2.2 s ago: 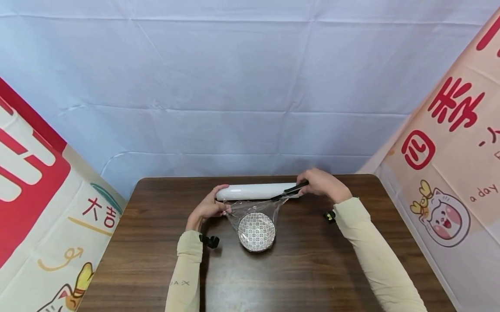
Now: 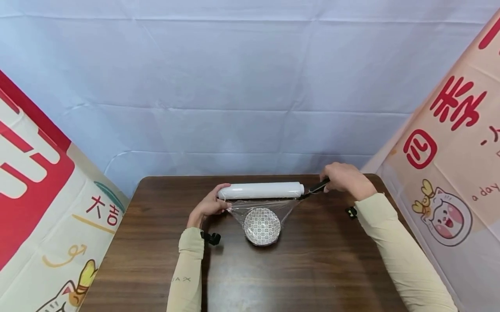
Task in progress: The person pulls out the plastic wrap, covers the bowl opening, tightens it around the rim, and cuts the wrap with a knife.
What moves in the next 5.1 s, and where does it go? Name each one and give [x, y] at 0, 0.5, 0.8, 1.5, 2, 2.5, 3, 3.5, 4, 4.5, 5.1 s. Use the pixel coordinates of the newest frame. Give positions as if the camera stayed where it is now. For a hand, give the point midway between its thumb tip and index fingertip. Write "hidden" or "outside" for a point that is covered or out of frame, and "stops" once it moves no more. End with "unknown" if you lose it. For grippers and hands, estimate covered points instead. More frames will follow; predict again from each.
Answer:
black and silver utility knife: [316, 187] [326, 180] [326, 177] [314, 178] [307, 179] [303, 181] [307, 180] [324, 175] [340, 185] [339, 210] [333, 216]
white roll of plastic wrap: [261, 191] [262, 187] [263, 186] [259, 185] [260, 186] [261, 187] [259, 187] [260, 187] [261, 186] [262, 175] [262, 175]
left hand: [236, 194] [242, 187] [273, 178] [292, 187] [292, 192] [292, 195] [291, 195] [291, 194] [287, 182] [238, 197] [251, 231]
right hand: [328, 190] [333, 183] [334, 180] [322, 179] [317, 181] [314, 181] [317, 180] [333, 177] [347, 189] [346, 215] [339, 218]

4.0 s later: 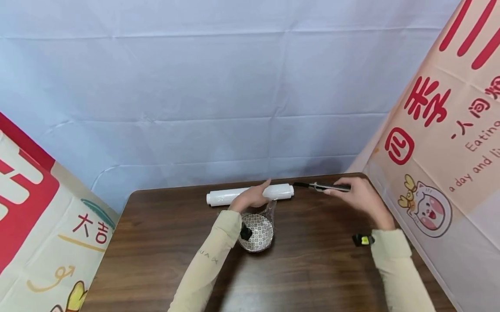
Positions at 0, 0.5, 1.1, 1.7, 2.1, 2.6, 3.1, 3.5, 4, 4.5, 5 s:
black and silver utility knife: [328, 187] [329, 211] [324, 218] [322, 218] [325, 222] [324, 225] [321, 228] [324, 227] [325, 229] [327, 233] [327, 234]
white roll of plastic wrap: [250, 194] [249, 184] stops
left hand: [277, 188] [230, 207] [245, 240] [252, 240] [253, 241] [253, 241] [253, 242] [253, 242] [253, 241] [253, 243] [250, 251]
right hand: [334, 190] [336, 216] [330, 220] [329, 222] [330, 223] [329, 226] [325, 228] [326, 229] [330, 232] [332, 236] [299, 220]

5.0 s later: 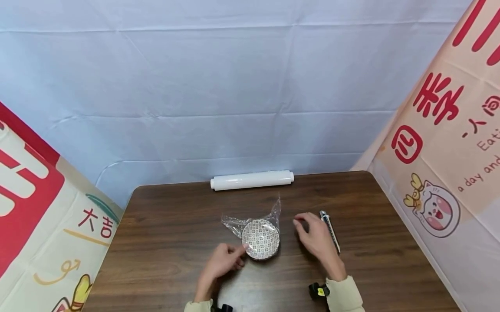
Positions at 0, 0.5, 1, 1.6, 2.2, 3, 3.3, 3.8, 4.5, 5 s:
left hand: [252, 248] [250, 218] [249, 216] [251, 213] [246, 209] [255, 211] [252, 209] [255, 211] [252, 212] [247, 204]
right hand: [302, 218] [275, 216] [274, 213] [274, 205] [271, 206] [273, 204] [274, 203] [268, 207] [272, 208] [281, 201]

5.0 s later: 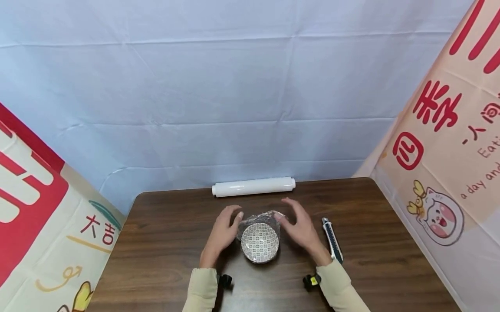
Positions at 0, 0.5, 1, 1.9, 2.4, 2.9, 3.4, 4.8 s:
left hand: [249, 210] [263, 224] [261, 221] [255, 226] [254, 226] [254, 226] [252, 235] [251, 242]
right hand: [283, 207] [269, 228] [270, 225] [277, 233] stops

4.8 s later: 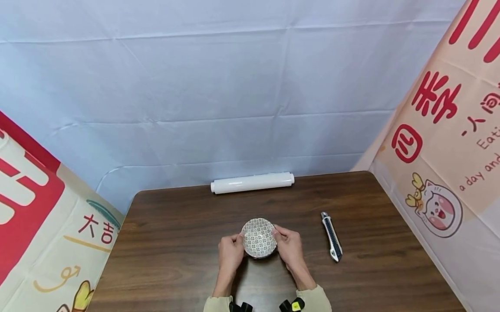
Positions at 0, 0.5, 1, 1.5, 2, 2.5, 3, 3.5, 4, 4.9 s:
small patterned bowl: [259, 238] [259, 234] [257, 239] [257, 241] [256, 229] [255, 235] stops
left hand: [250, 238] [244, 228] [246, 231] [247, 231] [244, 222] [245, 230] [243, 230] [245, 225] stops
right hand: [278, 227] [279, 232] [273, 223] [274, 226] [278, 224] [273, 224] [273, 223] [273, 221] [269, 217] [270, 223]

